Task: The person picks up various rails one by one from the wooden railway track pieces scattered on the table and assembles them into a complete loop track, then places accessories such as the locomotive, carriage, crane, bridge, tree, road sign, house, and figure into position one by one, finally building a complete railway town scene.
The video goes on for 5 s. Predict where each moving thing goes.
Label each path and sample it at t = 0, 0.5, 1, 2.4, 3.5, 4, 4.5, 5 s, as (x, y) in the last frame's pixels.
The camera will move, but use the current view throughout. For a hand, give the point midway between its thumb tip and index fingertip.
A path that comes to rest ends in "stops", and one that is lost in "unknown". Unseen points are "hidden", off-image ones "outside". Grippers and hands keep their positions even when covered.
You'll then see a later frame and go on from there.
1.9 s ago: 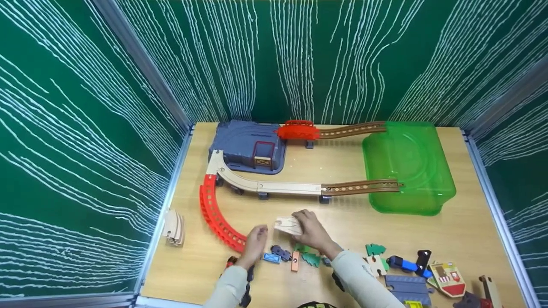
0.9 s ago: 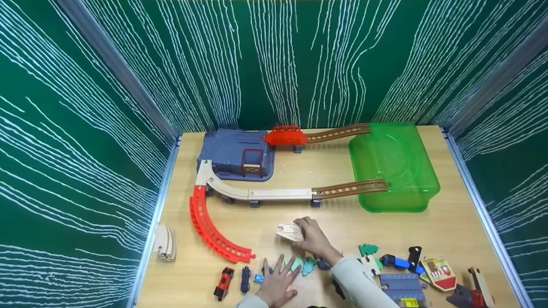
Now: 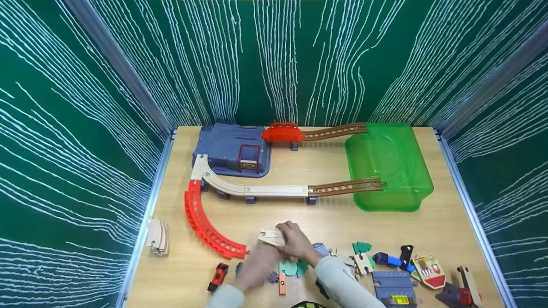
wooden switch track: (272, 237) (261, 248) (259, 250) (260, 248) (264, 247) (264, 246) stops
right hand: (288, 236) (277, 246) (274, 248) (278, 247) (282, 244) (282, 243) (284, 241) (286, 241)

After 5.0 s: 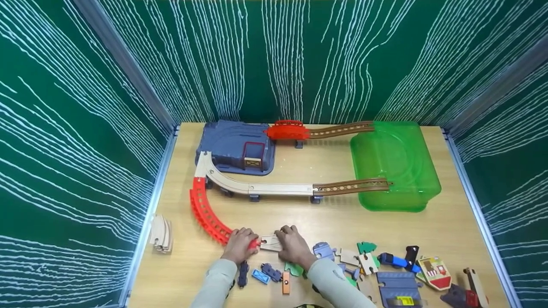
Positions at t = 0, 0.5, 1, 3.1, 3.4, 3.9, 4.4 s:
curved wooden track: (159, 231) (159, 231) (159, 231) hidden (156, 225) (163, 225) (186, 205)
left hand: (269, 240) (269, 242) (269, 241) (191, 216) (176, 221) (175, 224) (197, 200)
right hand: (290, 240) (287, 241) (286, 238) (369, 246) (365, 248) (366, 249) (359, 241)

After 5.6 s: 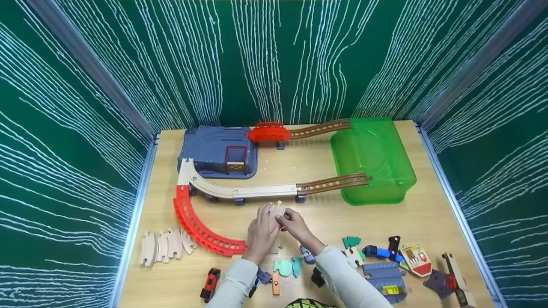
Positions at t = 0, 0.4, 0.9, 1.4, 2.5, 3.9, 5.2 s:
short straight wooden track: (334, 252) (334, 252) (334, 252) (334, 252) (334, 252) (334, 252) (319, 219)
left hand: (286, 211) (273, 223) (277, 233) (276, 233) (275, 231) (278, 232) (281, 235)
right hand: (288, 213) (295, 213) (292, 214) (289, 215) (287, 215) (367, 236) (331, 219)

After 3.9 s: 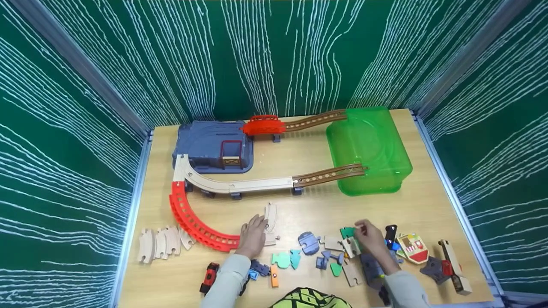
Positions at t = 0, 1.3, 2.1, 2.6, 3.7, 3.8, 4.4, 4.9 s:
short straight wooden track: (332, 244) (316, 211) (283, 202) (273, 201) stops
left hand: (276, 225) (279, 228) (289, 207) (278, 205) (277, 208) stops
right hand: (365, 225) (328, 210) (293, 203) (288, 199) (284, 193) stops

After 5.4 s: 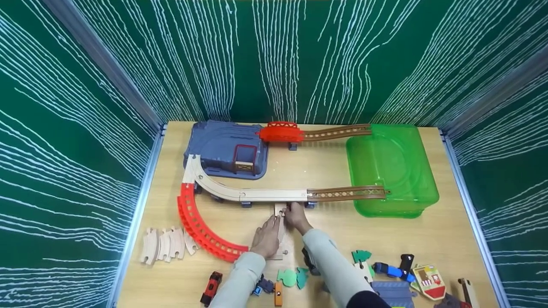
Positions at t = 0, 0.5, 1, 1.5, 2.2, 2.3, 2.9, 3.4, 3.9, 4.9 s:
short straight wooden track: (365, 270) (365, 270) (365, 270) (365, 270) (365, 270) (365, 270) (365, 270) (364, 269) (345, 241) (298, 181)
left hand: (288, 224) (289, 225) (288, 226) (291, 228) (290, 230) (291, 229) (290, 232) (294, 231) (304, 232) (295, 223)
right hand: (296, 205) (295, 206) (293, 208) (295, 208) (311, 217) (322, 216) (382, 238) (369, 267) (351, 242) (311, 178)

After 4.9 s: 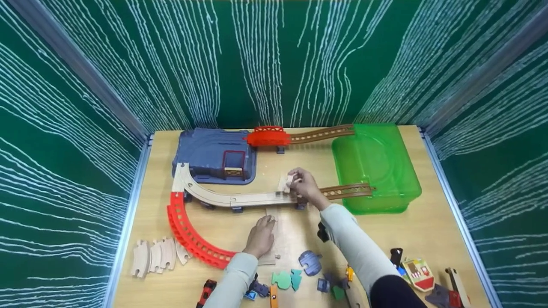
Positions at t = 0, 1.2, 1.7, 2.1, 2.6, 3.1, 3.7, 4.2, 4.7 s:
short straight wooden track: (286, 183) hidden (271, 191) stops
left hand: (285, 224) (284, 231) (284, 231) (285, 230) (275, 227) (162, 232) (152, 256) (156, 261) (157, 254)

